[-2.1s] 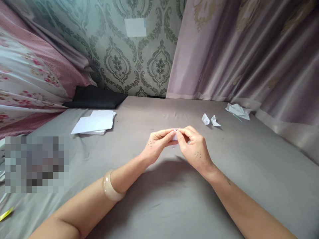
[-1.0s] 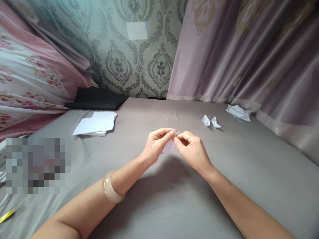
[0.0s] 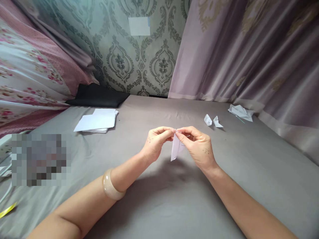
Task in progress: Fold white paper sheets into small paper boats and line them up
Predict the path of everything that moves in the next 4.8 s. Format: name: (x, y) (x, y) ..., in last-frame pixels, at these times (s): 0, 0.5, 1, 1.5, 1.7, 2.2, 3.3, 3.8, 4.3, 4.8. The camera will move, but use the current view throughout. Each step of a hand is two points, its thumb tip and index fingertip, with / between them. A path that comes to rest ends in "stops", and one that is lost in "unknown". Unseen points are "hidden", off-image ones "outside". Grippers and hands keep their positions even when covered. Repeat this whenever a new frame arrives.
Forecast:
small folded white paper: (176, 145) (173, 146) (174, 147) (166, 152) (171, 143) (174, 150) (173, 147) (178, 142) (178, 143) (167, 133)
left hand: (176, 131)/(175, 134) (174, 132)/(174, 135) (174, 132)/(175, 135) (174, 133)/(169, 137) (172, 130)/(169, 133) (176, 135)/(174, 139) (174, 137)/(173, 139) (178, 138)/(178, 141) (178, 144)/(179, 142) (169, 138)/(168, 135)
right hand: (177, 134)/(177, 132) (178, 135)/(174, 134) (182, 139)/(171, 132) (176, 145)/(167, 143) (181, 136)/(175, 134) (175, 139)/(172, 140) (176, 138)/(175, 139) (183, 135)/(182, 135) (183, 136)/(181, 136) (172, 144)/(176, 128)

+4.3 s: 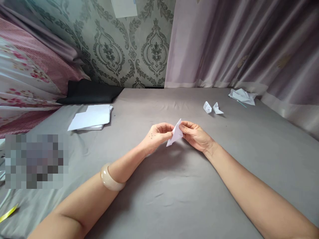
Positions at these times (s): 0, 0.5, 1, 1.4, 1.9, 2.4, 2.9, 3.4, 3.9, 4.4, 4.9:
small folded white paper: (175, 133) (164, 124) (166, 127) (166, 129) (166, 130) (166, 130) (170, 134) (174, 132) (173, 135) (174, 142) (172, 132)
left hand: (176, 134)/(177, 132) (166, 129)/(166, 126) (170, 130)/(168, 124) (169, 131)/(170, 121) (168, 131)/(171, 124) (168, 129)/(170, 122) (173, 131)/(170, 127) (177, 130)/(175, 129) (169, 129)/(177, 134) (177, 134)/(179, 140) (174, 125)/(177, 127)
right hand: (180, 125)/(179, 126) (169, 135)/(173, 118) (175, 134)/(173, 134) (174, 136)/(173, 135) (175, 135)/(174, 141) (175, 133)/(171, 134) (176, 124)/(175, 129) (178, 124)/(180, 131) (177, 128)/(179, 132) (176, 133)/(177, 136) (175, 129)/(172, 129)

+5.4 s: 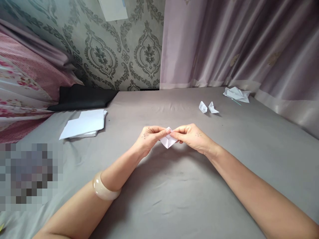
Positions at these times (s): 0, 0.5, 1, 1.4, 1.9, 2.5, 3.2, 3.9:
left hand: (170, 130)/(171, 134) (168, 131)/(167, 133) (168, 133)/(168, 134) (166, 135)/(163, 135) (163, 137)/(166, 135) (167, 139)/(171, 141) (162, 140)/(166, 141) (164, 152)/(169, 142)
right hand: (169, 134)/(169, 138) (173, 132)/(171, 136) (172, 133)/(172, 136) (171, 137)/(171, 138) (178, 135)/(174, 135) (180, 142)/(173, 146) (174, 150)/(165, 145) (169, 139)/(164, 133)

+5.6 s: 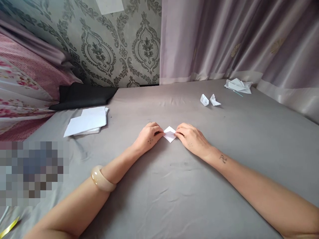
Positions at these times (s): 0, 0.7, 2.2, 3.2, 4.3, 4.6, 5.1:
small folded white paper: (169, 134) (170, 134) (171, 134) (168, 134) (168, 125) (167, 124) (167, 129)
left hand: (164, 133)/(164, 135) (164, 131)/(162, 134) (163, 135)/(171, 137) (157, 137)/(164, 135) (161, 124)/(161, 126) (167, 128)/(168, 127) (163, 131)/(166, 131)
right hand: (177, 133)/(176, 137) (176, 131)/(180, 136) (180, 138)/(172, 139) (171, 137)/(167, 129) (173, 124)/(174, 125) (170, 126)/(171, 127) (171, 129)/(168, 130)

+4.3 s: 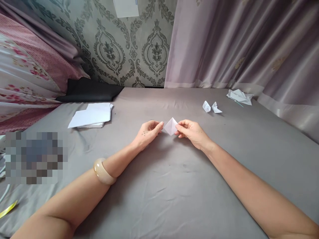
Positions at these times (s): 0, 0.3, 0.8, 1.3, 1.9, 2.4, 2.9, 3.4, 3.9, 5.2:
small folded white paper: (170, 127) (169, 125) (169, 130) (169, 133) (169, 131) (169, 131) (169, 131) (171, 132) (166, 131) (163, 132)
left hand: (164, 124)/(163, 127) (170, 129)/(170, 129) (165, 131)/(167, 132) (163, 135)/(161, 138) (163, 131)/(163, 134) (163, 131)/(159, 135) (163, 130)/(158, 135) (164, 131)/(169, 134) (162, 129)/(162, 129) (158, 126)/(160, 130)
right hand: (175, 126)/(176, 128) (172, 128)/(173, 129) (173, 130)/(170, 131) (175, 136)/(172, 138) (174, 132)/(174, 137) (173, 132)/(178, 138) (173, 132)/(179, 137) (179, 127)/(178, 128) (166, 139)/(166, 132) (159, 140)/(166, 136)

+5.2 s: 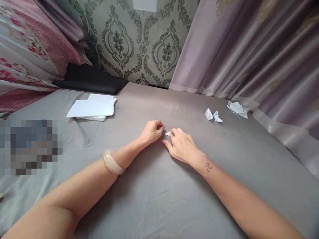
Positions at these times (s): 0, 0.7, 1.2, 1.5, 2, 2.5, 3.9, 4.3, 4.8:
small folded white paper: (168, 133) (178, 136) (179, 131) (184, 132) (184, 133) (182, 130) (185, 141) (182, 142) (185, 133)
left hand: (164, 127)/(165, 131) (175, 136)/(171, 136) (183, 135)/(178, 135) (184, 134)/(183, 136) (184, 136)/(184, 137) (182, 132)/(184, 133) (185, 139)/(182, 143) (185, 145)/(182, 145) (184, 138)/(183, 134)
right hand: (165, 141)/(170, 138) (182, 138)/(179, 130) (192, 132)/(190, 131) (187, 136)/(187, 137) (187, 135)/(188, 136) (185, 137)/(186, 138) (188, 141)/(182, 143) (186, 143)/(182, 145) (187, 139)/(188, 140)

